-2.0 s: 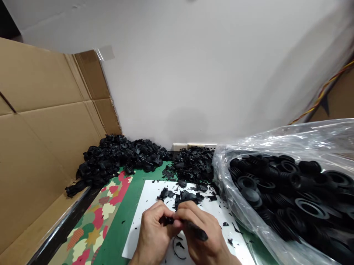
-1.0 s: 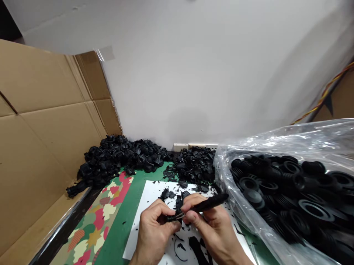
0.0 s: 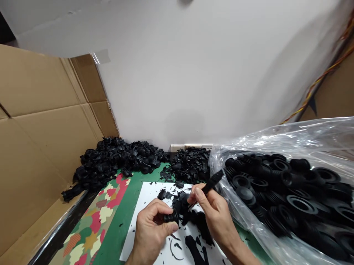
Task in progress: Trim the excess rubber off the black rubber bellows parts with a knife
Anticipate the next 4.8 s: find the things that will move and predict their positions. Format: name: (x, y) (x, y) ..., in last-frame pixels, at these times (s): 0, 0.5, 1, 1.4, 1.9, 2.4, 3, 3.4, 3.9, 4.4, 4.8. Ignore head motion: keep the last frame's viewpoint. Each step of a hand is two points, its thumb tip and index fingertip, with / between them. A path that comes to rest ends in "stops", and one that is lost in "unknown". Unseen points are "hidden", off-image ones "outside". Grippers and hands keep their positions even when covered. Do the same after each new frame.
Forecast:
black-handled trimming knife: (208, 187) (183, 202) (183, 199) (183, 199) (184, 207) (166, 240) (204, 191) (199, 192) (193, 197) (191, 199) (181, 200)
black rubber bellows: (171, 216) (168, 214) (170, 213) (169, 213) (166, 216) (164, 221) (168, 216) (166, 213) (161, 205) (164, 207) (167, 212)
left hand: (177, 222)/(173, 215) (174, 220)/(171, 212) (174, 217)/(173, 206) (173, 216)/(172, 209) (172, 218)/(173, 212) (172, 217)/(175, 221) (174, 219)/(171, 212) (173, 219)/(168, 208) (158, 200)/(166, 196) (161, 201)/(167, 196) (166, 207)/(171, 200)
right hand: (196, 186)/(193, 198) (172, 208)/(180, 220) (175, 206)/(177, 216) (174, 207)/(178, 216) (178, 207)/(181, 219) (179, 221)/(172, 227) (191, 193)/(193, 201) (185, 195)/(188, 204) (182, 203)/(183, 209) (176, 201)/(179, 210) (171, 204)/(173, 210)

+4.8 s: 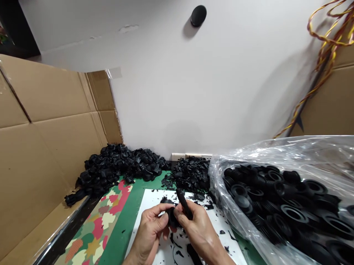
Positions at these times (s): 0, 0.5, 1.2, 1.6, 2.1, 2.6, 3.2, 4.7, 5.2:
black-handled trimming knife: (185, 205) (189, 201) (192, 200) (189, 199) (184, 198) (210, 201) (250, 173) (209, 208) (214, 198)
black rubber bellows: (171, 216) (171, 214) (171, 215) (170, 214) (172, 212) (188, 205) hidden hidden hidden
left hand: (171, 211)/(175, 206) (170, 206)/(174, 207) (172, 209)/(174, 203) (170, 209)/(173, 202) (172, 208)/(175, 201) (184, 213)/(185, 192) (217, 237)/(218, 234) (180, 211)/(171, 207) (170, 209)/(165, 207)
right hand: (175, 208)/(177, 215) (177, 213)/(174, 211) (180, 215)/(177, 213) (176, 207)/(180, 213) (177, 210)/(177, 212) (195, 198)/(194, 197) (246, 176)/(242, 173) (189, 204)/(188, 211) (202, 194)/(200, 199)

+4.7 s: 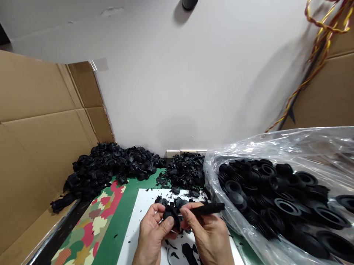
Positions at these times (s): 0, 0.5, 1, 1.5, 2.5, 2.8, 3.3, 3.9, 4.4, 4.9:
black-handled trimming knife: (204, 210) (208, 198) (201, 213) (209, 205) (200, 226) (209, 197) (179, 219) (193, 215) (180, 199) (197, 193)
black rubber bellows: (171, 218) (167, 219) (168, 219) (166, 219) (174, 230) (174, 228) (169, 220) (172, 219) (168, 224) (172, 222)
left hand: (174, 214)/(165, 209) (163, 212)/(158, 209) (168, 215)/(157, 211) (164, 215)/(155, 211) (179, 235)/(168, 222) (172, 224)/(166, 216) (169, 216)/(164, 206) (175, 225)/(161, 201) (174, 228)/(176, 223) (175, 230)/(170, 214)
right hand: (183, 207)/(182, 213) (196, 194)/(194, 199) (180, 214)/(180, 214) (195, 202)/(193, 206) (185, 212)/(182, 218) (195, 195)/(194, 200) (177, 221)/(172, 217) (178, 215)/(178, 221) (178, 204)/(179, 213) (189, 195)/(189, 201)

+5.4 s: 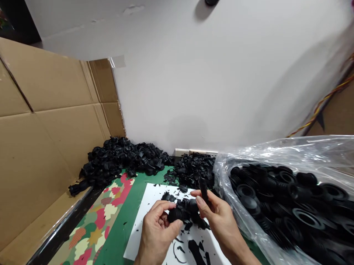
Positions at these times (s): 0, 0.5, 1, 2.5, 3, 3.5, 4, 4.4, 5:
black-handled trimming knife: (204, 193) (212, 199) (201, 212) (202, 200) (174, 219) (186, 208) (177, 214) (169, 219) (198, 202)
black rubber bellows: (176, 216) (174, 220) (173, 223) (173, 220) (173, 228) (175, 219) (171, 218) (174, 214) (167, 207)
left hand: (177, 220)/(178, 207) (174, 221)/(179, 212) (180, 218)/(178, 218) (170, 221)/(177, 215) (170, 220)/(178, 219) (177, 226)/(174, 217) (182, 220)/(173, 211) (179, 224)/(176, 207) (166, 201)/(166, 198)
right hand: (194, 196)/(190, 194) (197, 201)/(192, 200) (183, 214)/(182, 215) (189, 203)/(189, 212) (186, 221)/(179, 225) (185, 217)/(185, 223) (185, 217)/(180, 221) (185, 219)/(180, 222) (186, 204)/(183, 203)

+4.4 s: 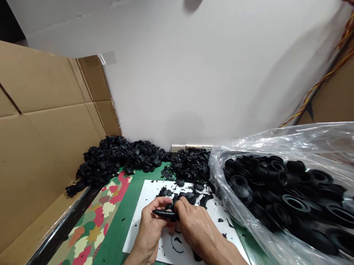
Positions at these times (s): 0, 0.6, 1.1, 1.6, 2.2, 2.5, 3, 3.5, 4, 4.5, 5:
black-handled trimming knife: (166, 213) (192, 196) (188, 200) (180, 201) (197, 185) (198, 188) (196, 195) (184, 204) (199, 193) (179, 213) (189, 193)
black rubber bellows: (170, 208) (163, 202) (173, 209) (170, 215) (169, 212) (169, 210) (172, 204) (164, 201) (161, 198) (168, 202) (170, 208)
left hand: (175, 217)/(172, 201) (162, 197)/(162, 193) (174, 201)/(172, 211) (174, 218)/(179, 208) (184, 236)/(188, 246) (175, 215)/(173, 198) (176, 211)/(171, 196) (167, 199)/(163, 194) (162, 199)/(161, 188) (166, 204)/(165, 192) (170, 204)/(171, 197)
right hand: (181, 213)/(177, 216) (181, 198)/(179, 197) (181, 200)/(179, 208) (178, 205)/(179, 213) (191, 191)/(190, 199) (193, 186)/(192, 195) (183, 193)/(182, 203) (178, 204)/(182, 218) (189, 192)/(186, 193) (177, 210)/(171, 217) (190, 201)/(188, 202)

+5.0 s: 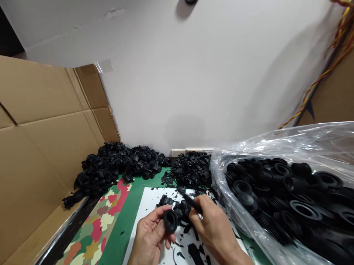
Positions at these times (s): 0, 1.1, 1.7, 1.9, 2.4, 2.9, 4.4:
black-handled trimming knife: (191, 202) (175, 231) (183, 220) (179, 221) (190, 203) (180, 226) (198, 204)
black rubber bellows: (170, 221) (169, 215) (168, 216) (169, 216) (172, 218) (169, 215) (167, 214)
right hand: (192, 211)/(190, 213) (175, 232)/(171, 235) (176, 221)/(175, 237) (179, 225)/(173, 235) (190, 213)/(188, 216) (182, 230)/(174, 238) (193, 206)/(188, 210)

